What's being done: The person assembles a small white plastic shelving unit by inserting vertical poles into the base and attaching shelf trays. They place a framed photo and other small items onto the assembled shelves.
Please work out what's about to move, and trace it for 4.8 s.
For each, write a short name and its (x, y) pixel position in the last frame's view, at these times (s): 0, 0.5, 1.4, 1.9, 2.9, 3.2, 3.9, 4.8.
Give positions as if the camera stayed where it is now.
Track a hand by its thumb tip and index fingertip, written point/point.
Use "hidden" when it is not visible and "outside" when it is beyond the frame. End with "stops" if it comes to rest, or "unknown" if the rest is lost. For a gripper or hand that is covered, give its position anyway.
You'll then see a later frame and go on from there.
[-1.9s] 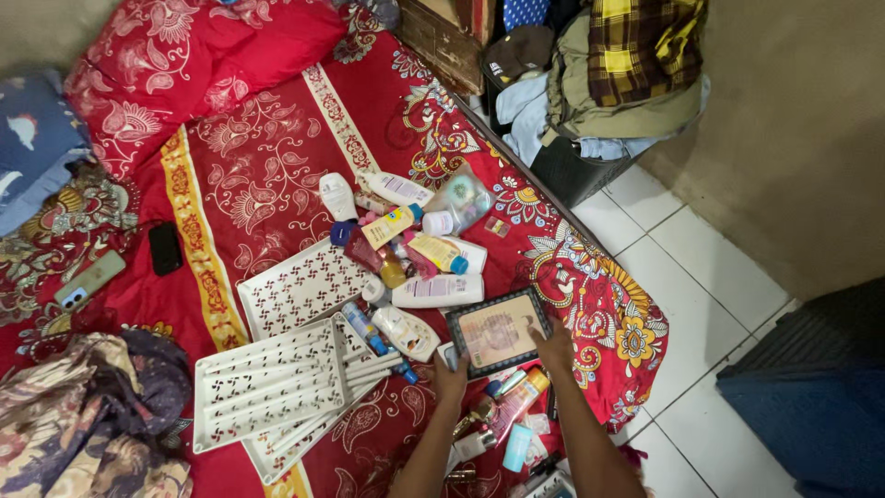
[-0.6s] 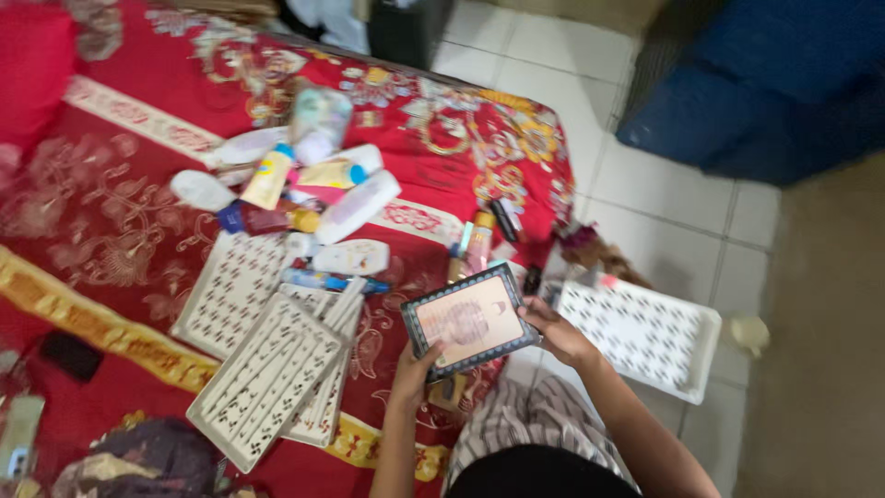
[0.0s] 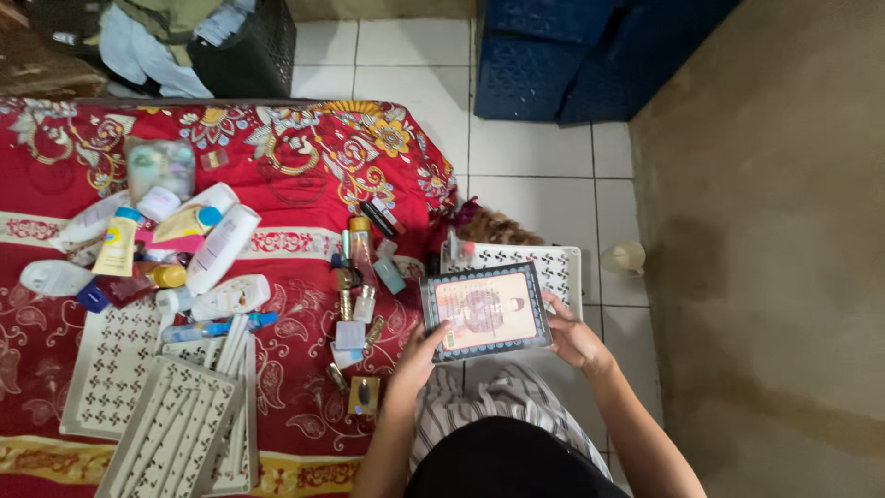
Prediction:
framed photo with dark patterned border: (484, 311) (457, 305) (433, 315) (414, 325) (307, 379) (302, 381) (352, 324) (433, 283)
white phone box with blue phone picture: hidden (548, 278) (528, 302) (518, 291) (518, 291) (518, 291) (518, 291) (524, 303)
small clear bottle with pink cap: (458, 249) (458, 249) (458, 249) (464, 257) (369, 314) (375, 316) hidden (374, 303)
left hand: (446, 325)/(450, 316) (429, 319)/(430, 312) (405, 328)/(408, 321) (387, 344)/(389, 333) (297, 406)/(298, 398) (293, 408)/(292, 400) (321, 352)/(325, 342) (407, 294)/(402, 282)
right hand: (544, 320)/(534, 295) (586, 290)/(587, 265) (515, 283)/(522, 247) (455, 267)/(459, 247) (360, 317)/(338, 298) (363, 322)/(343, 301) (392, 282)/(390, 283) (528, 309)/(520, 276)

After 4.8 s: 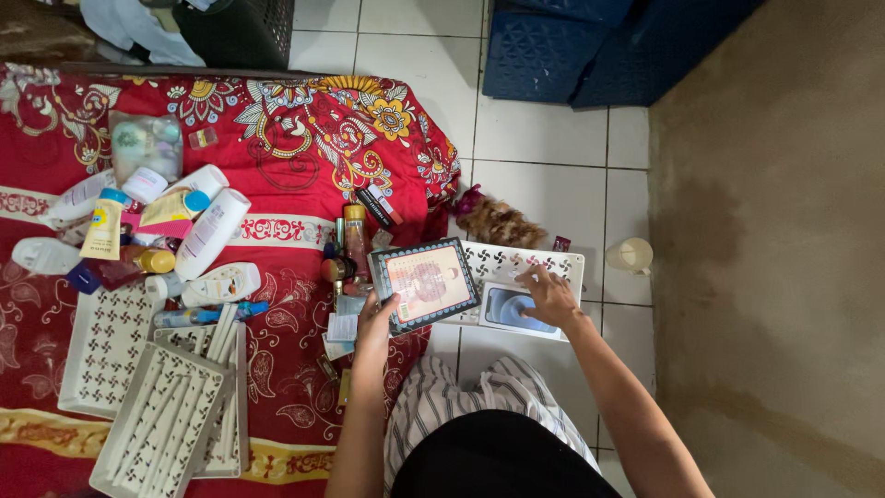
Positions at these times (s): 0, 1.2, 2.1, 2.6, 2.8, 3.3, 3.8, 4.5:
framed photo with dark patterned border: (425, 284) (478, 284) (500, 290) (529, 293) stops
white phone box with blue phone picture: (520, 310) (566, 275) (545, 292) (536, 291) (532, 294) stops
left hand: (396, 296)/(392, 281) (446, 284)/(428, 271) (482, 302)/(477, 288) (487, 304)/(477, 278) (493, 301)/(486, 277) (495, 302)/(477, 270) (494, 301)/(476, 277) (497, 301)/(486, 285)
right hand: (524, 313)/(518, 278) (568, 279)/(580, 255) (545, 289)/(543, 259) (562, 287)/(571, 258) (575, 299)/(590, 278) (573, 300)/(584, 285) (571, 293)/(581, 291) (566, 293)/(578, 289)

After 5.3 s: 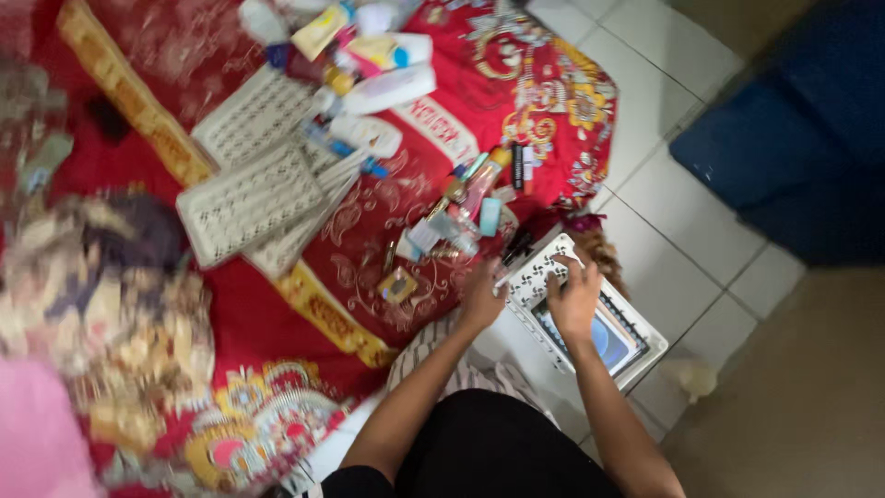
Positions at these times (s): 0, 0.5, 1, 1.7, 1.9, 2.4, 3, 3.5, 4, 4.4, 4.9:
white phone box with blue phone picture: (602, 339) (561, 278) stops
white plastic pole: (252, 205) (252, 205) (252, 205) (267, 202) (266, 203) (269, 209) (365, 204) (500, 298) (471, 241) (471, 255) (470, 249)
left hand: (507, 283)/(499, 258) (370, 279)/(347, 263) (270, 206)/(254, 200) (291, 211)/(293, 212) (289, 207)/(293, 208) (284, 204)/(291, 212) (374, 214)/(376, 206) (511, 300)/(506, 301) (481, 251)/(475, 247) (481, 256)/(477, 254) (482, 255)/(483, 254)
right hand: (550, 277)/(558, 260) (381, 261)/(375, 250) (271, 194)/(264, 181) (279, 193)/(262, 178) (280, 192)/(276, 185) (289, 215)/(286, 199) (379, 225)/(379, 214) (511, 304)/(520, 303) (524, 293)/(526, 283) (511, 274)/(514, 263) (484, 278)/(491, 269)

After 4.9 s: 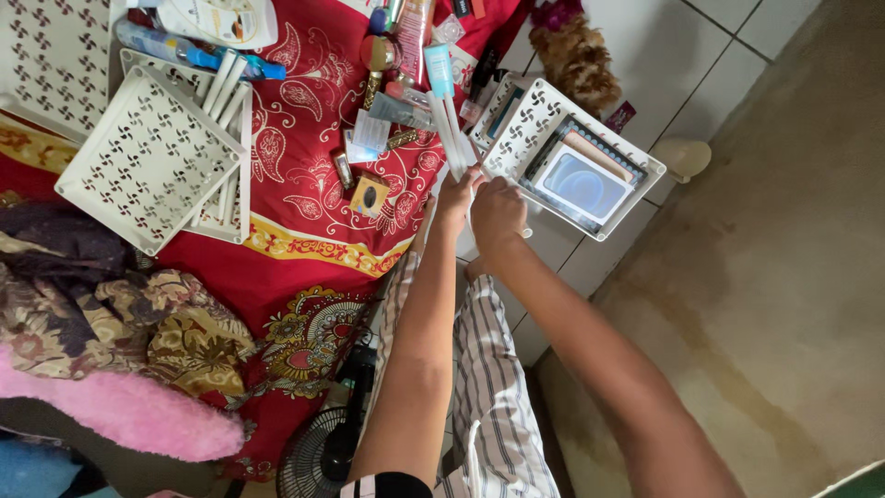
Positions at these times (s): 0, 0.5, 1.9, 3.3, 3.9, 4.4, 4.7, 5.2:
white plastic pole: (509, 208) (502, 194) (444, 202) stops
white plastic pole: hidden hidden (570, 132) hidden (506, 113) stops
white plastic pole: hidden hidden hidden hidden hidden hidden (628, 267) (646, 227)
white plastic pole: (455, 155) (453, 169) (493, 104) (491, 103) (467, 129) (596, 258) (627, 271) (588, 197)
left hand: (474, 165)/(473, 156) (470, 172)/(472, 170) (483, 145)/(482, 138) (484, 147)/(485, 137) (485, 132)/(494, 118) (619, 271)/(607, 246) (630, 293)/(608, 267) (585, 222)/(565, 197)
right hand: (489, 206)/(495, 191) (481, 195)/(495, 190) (613, 156)/(606, 142) (540, 121)/(547, 106) (518, 120)/(514, 116) (604, 308)/(612, 285) (713, 335)/(722, 312) (738, 266)/(733, 250)

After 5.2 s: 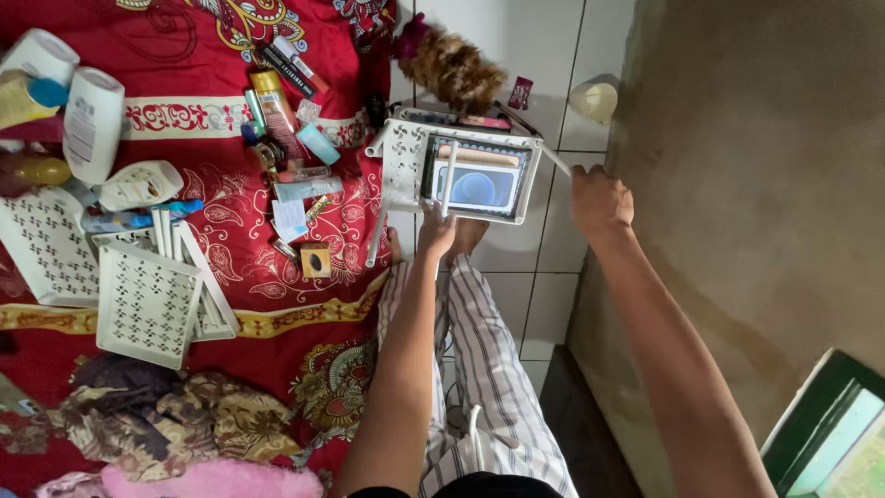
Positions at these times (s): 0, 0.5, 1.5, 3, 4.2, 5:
framed photo with dark patterned border: (476, 176) (476, 176) (476, 176) (476, 176) (494, 180) (493, 183)
white phone box with blue phone picture: (476, 187) (476, 187) (476, 187) (476, 187) (491, 191) (493, 196)
white plastic shelving unit: (459, 170) (459, 170) (459, 170) (459, 170) (459, 170) (481, 181)
white plastic pole: (561, 165) (549, 155) (587, 158) stops
white plastic pole: (448, 187) (444, 191) (449, 191) (564, 229) (575, 256) (575, 256)
left hand: (454, 211)/(433, 196) (450, 218)/(430, 202) (476, 205)/(488, 207) (474, 216)/(477, 190) (454, 206)/(451, 186) (443, 217)/(437, 183)
right hand: (584, 191)/(579, 174) (569, 172)/(568, 168) (486, 255)/(486, 221) (573, 252)/(579, 244) (522, 218)/(533, 197) (526, 214)/(541, 187)

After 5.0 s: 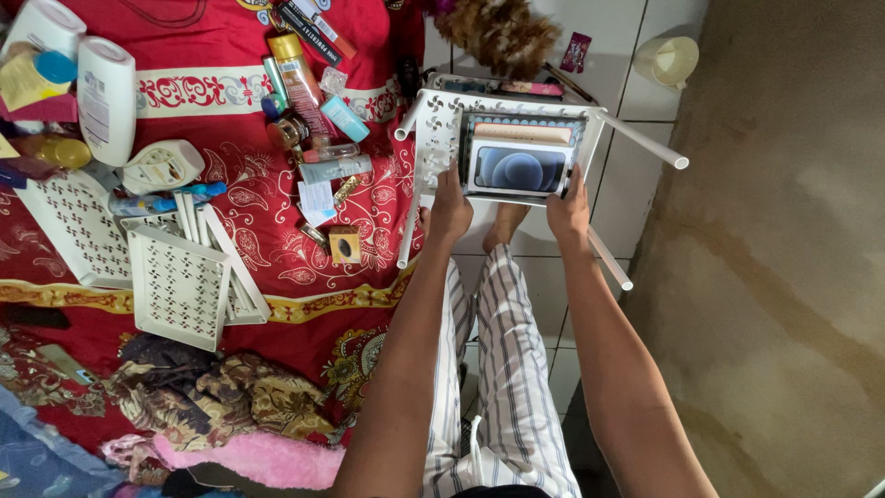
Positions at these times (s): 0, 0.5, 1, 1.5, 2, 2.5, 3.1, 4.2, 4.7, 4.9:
white perforated shelf tray: (180, 286) (180, 286) (180, 286) (180, 286) (180, 286) (180, 286) (180, 286) (220, 286) (232, 360) (237, 375)
left hand: (458, 199)/(451, 158) (457, 198)/(448, 160) (458, 199)/(448, 162) (457, 201)/(455, 168) (465, 205)/(463, 173) (473, 237)/(457, 211) (349, 390)/(336, 373) (242, 343)/(236, 344) (229, 411)/(232, 409) (214, 420)/(210, 411)
right hand: (556, 197)/(577, 164) (551, 197)/(580, 166) (553, 201)/(578, 163) (561, 198)/(578, 164) (553, 192)/(571, 161) (524, 210)/(542, 175) (310, 363)/(296, 342) (229, 269)/(217, 258) (273, 359)/(260, 331) (314, 417)/(307, 385)

